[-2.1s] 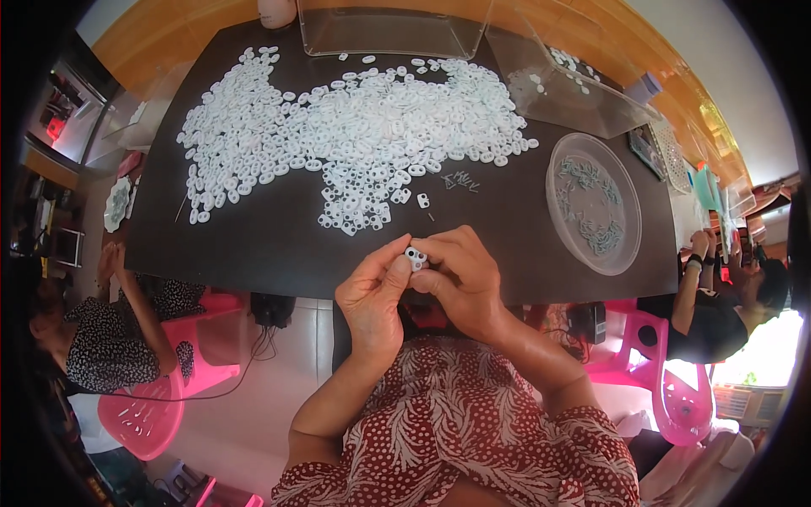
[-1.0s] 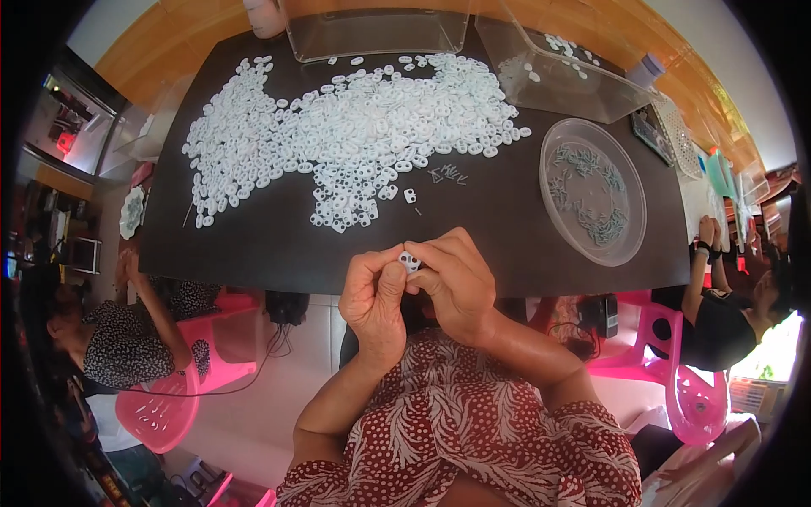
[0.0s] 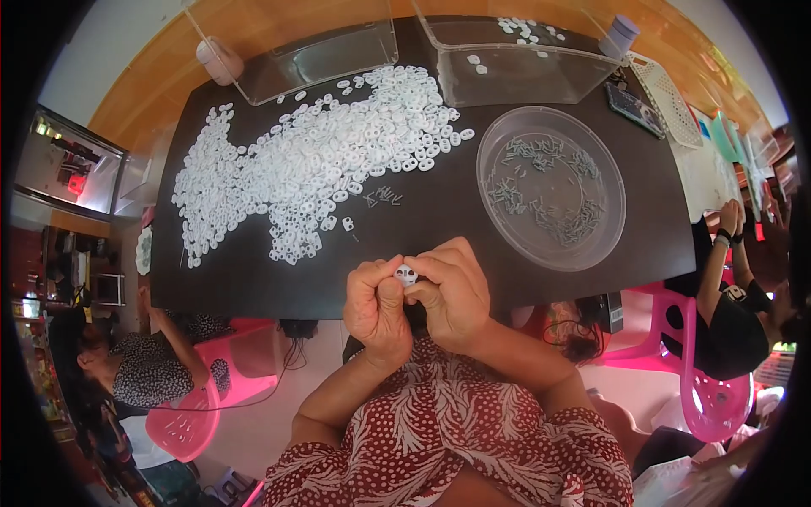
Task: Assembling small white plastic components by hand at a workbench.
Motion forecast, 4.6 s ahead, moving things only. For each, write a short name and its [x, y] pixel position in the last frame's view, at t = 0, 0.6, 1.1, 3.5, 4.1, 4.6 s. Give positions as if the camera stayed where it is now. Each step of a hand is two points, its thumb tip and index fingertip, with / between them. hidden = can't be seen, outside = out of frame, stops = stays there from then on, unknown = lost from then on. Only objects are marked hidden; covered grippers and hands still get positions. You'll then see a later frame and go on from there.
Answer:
white plastic cord lock: [405, 275] [387, 242] [405, 109] hidden hidden hidden
small metal spring: [355, 238] [355, 238] [355, 238] hidden [369, 257] [367, 260]
left hand: [394, 281]/[396, 262] [355, 282]/[353, 253] [329, 260]/[326, 242] [359, 250]/[364, 233] [360, 261]/[359, 245] [361, 266]/[359, 248]
right hand: [407, 282]/[413, 260] [396, 244]/[400, 231] [421, 116]/[414, 104] [384, 252]/[380, 241] [376, 260]/[379, 246] [373, 264]/[374, 251]

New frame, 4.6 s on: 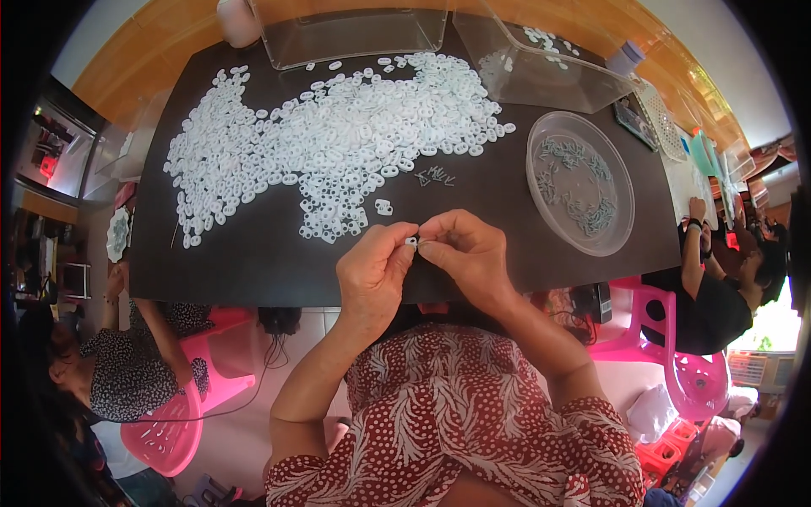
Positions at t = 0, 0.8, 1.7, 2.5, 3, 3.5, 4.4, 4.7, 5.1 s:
small white plastic insert: [411, 241] [402, 241] [390, 251] [381, 245] [385, 233] [376, 225] [373, 216] [371, 213] [369, 210]
small metal spring: [418, 241] [409, 242] [399, 251] [390, 243] [393, 230] [383, 221] hidden hidden hidden
white oval plastic shell: hidden hidden hidden [411, 178] [406, 212] [417, 193] [399, 219] [394, 228] [386, 221]
left hand: [412, 247]/[411, 228] [403, 246]/[393, 217] [393, 253]/[393, 239] [384, 250]/[383, 232] [384, 237]/[383, 218] [377, 228]/[377, 212] [380, 222]/[380, 204] [380, 221]/[373, 197] [374, 214]/[369, 194]
right hand: [424, 245]/[425, 232] [417, 245]/[417, 233] [419, 161]/[422, 158] [419, 187]/[418, 173] [416, 214]/[413, 204] [425, 193]/[424, 187] [410, 215]/[407, 213] [403, 225]/[404, 219] [393, 221]/[395, 211]

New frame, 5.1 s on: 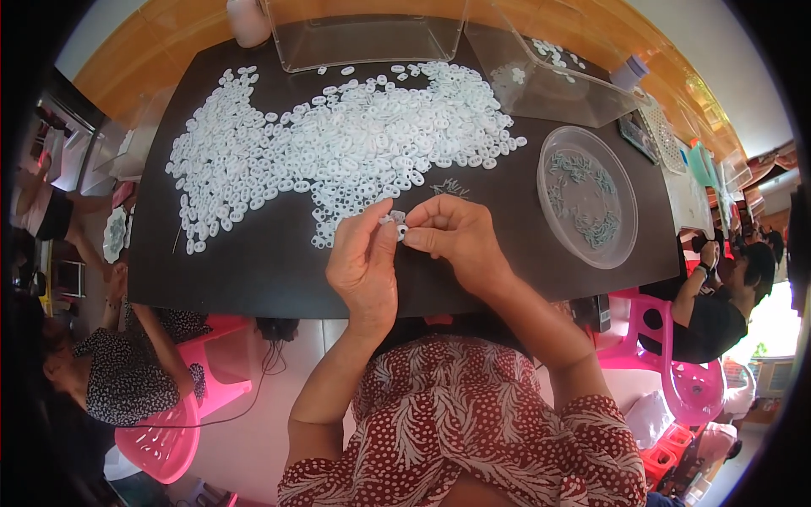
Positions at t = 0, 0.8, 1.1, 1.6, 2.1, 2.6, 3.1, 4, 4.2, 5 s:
small white plastic insert: [385, 221] [359, 211] [363, 214] [381, 221] [384, 231] [399, 250] [399, 250] [400, 253] [400, 253] [408, 262]
white oval plastic shell: [402, 232] [378, 222] [382, 227] [401, 235] [403, 248] [416, 229] [412, 232] [407, 242] [406, 244] [407, 253]
left hand: [390, 225]/[386, 205] [363, 215]/[350, 198] [368, 220]/[355, 200] [389, 225]/[370, 200] [389, 235]/[379, 214] [403, 253]/[396, 235] [402, 255]/[395, 238] [404, 257]/[399, 240] [404, 258]/[396, 236] [396, 257]/[395, 239]
right hand: [409, 233]/[410, 222] [413, 229]/[420, 217] [442, 202]/[447, 193] [413, 239]/[418, 229] [410, 250]/[407, 233] [428, 230]/[424, 223] [423, 233]/[421, 224] [420, 245]/[420, 235] [418, 249]/[420, 241] [416, 269]/[417, 247]

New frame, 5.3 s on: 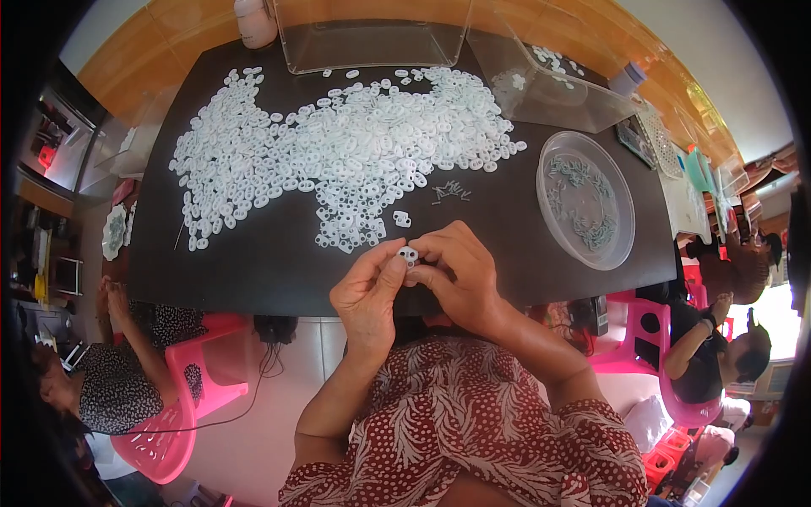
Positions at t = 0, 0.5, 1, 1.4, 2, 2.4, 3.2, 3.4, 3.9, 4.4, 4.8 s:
small white plastic insert: [408, 262] [404, 269] [408, 269] [404, 274] [400, 276] [400, 281] [393, 279] [391, 278] [395, 280] [391, 284] hidden
white oval plastic shell: [408, 253] [402, 258] [406, 261] [403, 265] [398, 267] [397, 271] [391, 269] [389, 270] [394, 273] [390, 276] [385, 278]
left hand: [399, 258]/[399, 242] [393, 263]/[391, 243] [399, 269]/[397, 246] [395, 273]/[393, 252] [388, 279]/[387, 256] [391, 279]/[388, 257] [380, 275]/[380, 255] [380, 274]/[380, 255] [387, 281]/[385, 258] [382, 286]/[379, 266] [375, 284]/[376, 266]
right hand: [417, 268]/[419, 248] [412, 274]/[416, 254] [417, 274]/[420, 254] [408, 282]/[414, 255] [403, 282]/[410, 257] [410, 273]/[408, 259] [402, 280]/[402, 259] [398, 284]/[400, 263] [402, 287]/[405, 266] [396, 286]/[400, 264] [393, 284]/[397, 265]

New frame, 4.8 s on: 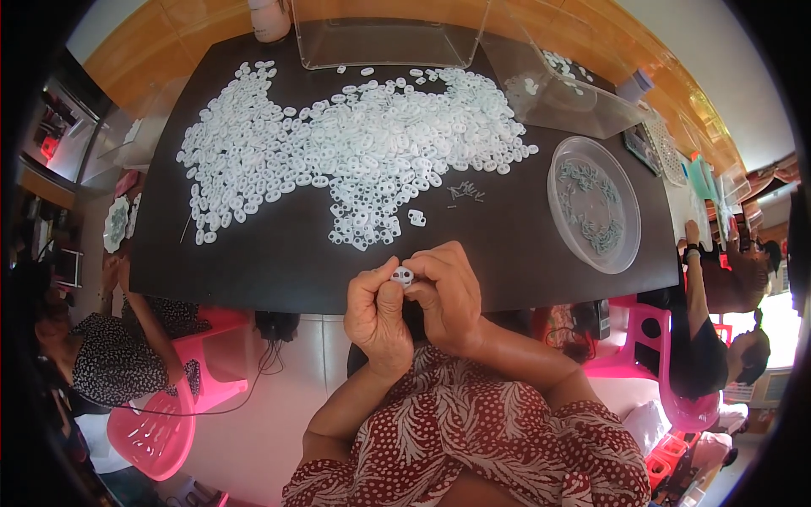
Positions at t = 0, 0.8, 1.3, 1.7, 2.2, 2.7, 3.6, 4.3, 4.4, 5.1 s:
white oval plastic shell: [402, 275] [410, 275] [592, 61] hidden hidden hidden hidden hidden hidden hidden
small white plastic insert: hidden hidden hidden hidden [415, 222] [413, 236] [412, 247] [405, 256] stops
left hand: [392, 282]/[393, 263] [393, 278]/[399, 256] [394, 228]/[400, 215] [405, 233]/[418, 221] [416, 246]/[424, 238] [414, 237]/[413, 226] [410, 250]/[406, 231] [406, 260]/[396, 235] [406, 260]/[396, 234] [401, 261]/[389, 238]
right hand: [409, 281]/[415, 262] [418, 276]/[423, 262] [596, 69]/[599, 60] [494, 179]/[483, 173] [451, 212]/[457, 210] [451, 221]/[457, 220] [431, 250]/[426, 240] [419, 259]/[420, 242] [419, 259]/[420, 242] [416, 263]/[415, 252]

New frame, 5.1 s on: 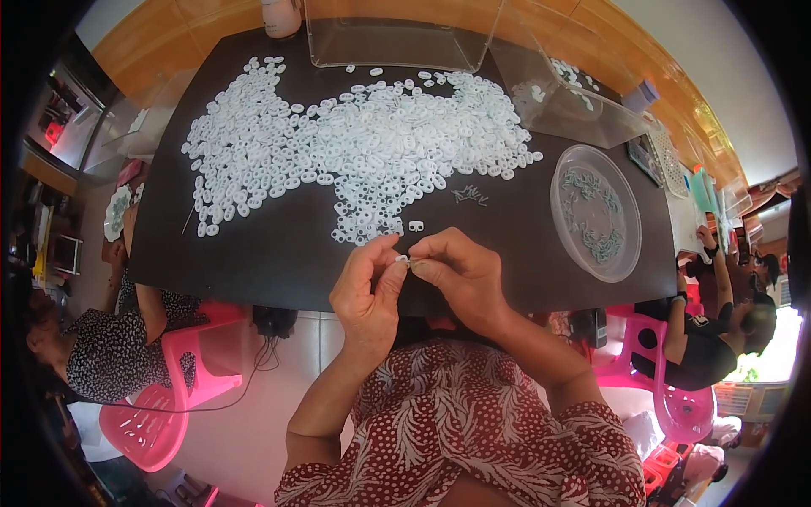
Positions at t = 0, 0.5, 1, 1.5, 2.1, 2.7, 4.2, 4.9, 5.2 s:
small metal spring: [412, 261] [412, 266] [412, 258] [408, 254] [407, 240] [400, 249] hidden hidden hidden
white oval plastic shell: hidden hidden hidden [435, 182] [428, 233] [422, 250] [413, 252] stops
left hand: [403, 262]/[391, 239] [407, 266]/[402, 247] [404, 260]/[401, 243] [397, 257]/[398, 243] [396, 244]/[397, 234] [389, 248]/[389, 240] [403, 264]/[396, 245] stops
right hand: [417, 265]/[417, 253] [419, 267]/[422, 264] [448, 206]/[449, 201] [443, 185]/[449, 183] [431, 243]/[422, 220] [427, 255]/[430, 241] [423, 254]/[422, 246] [415, 270]/[418, 250] [419, 269]/[424, 246]

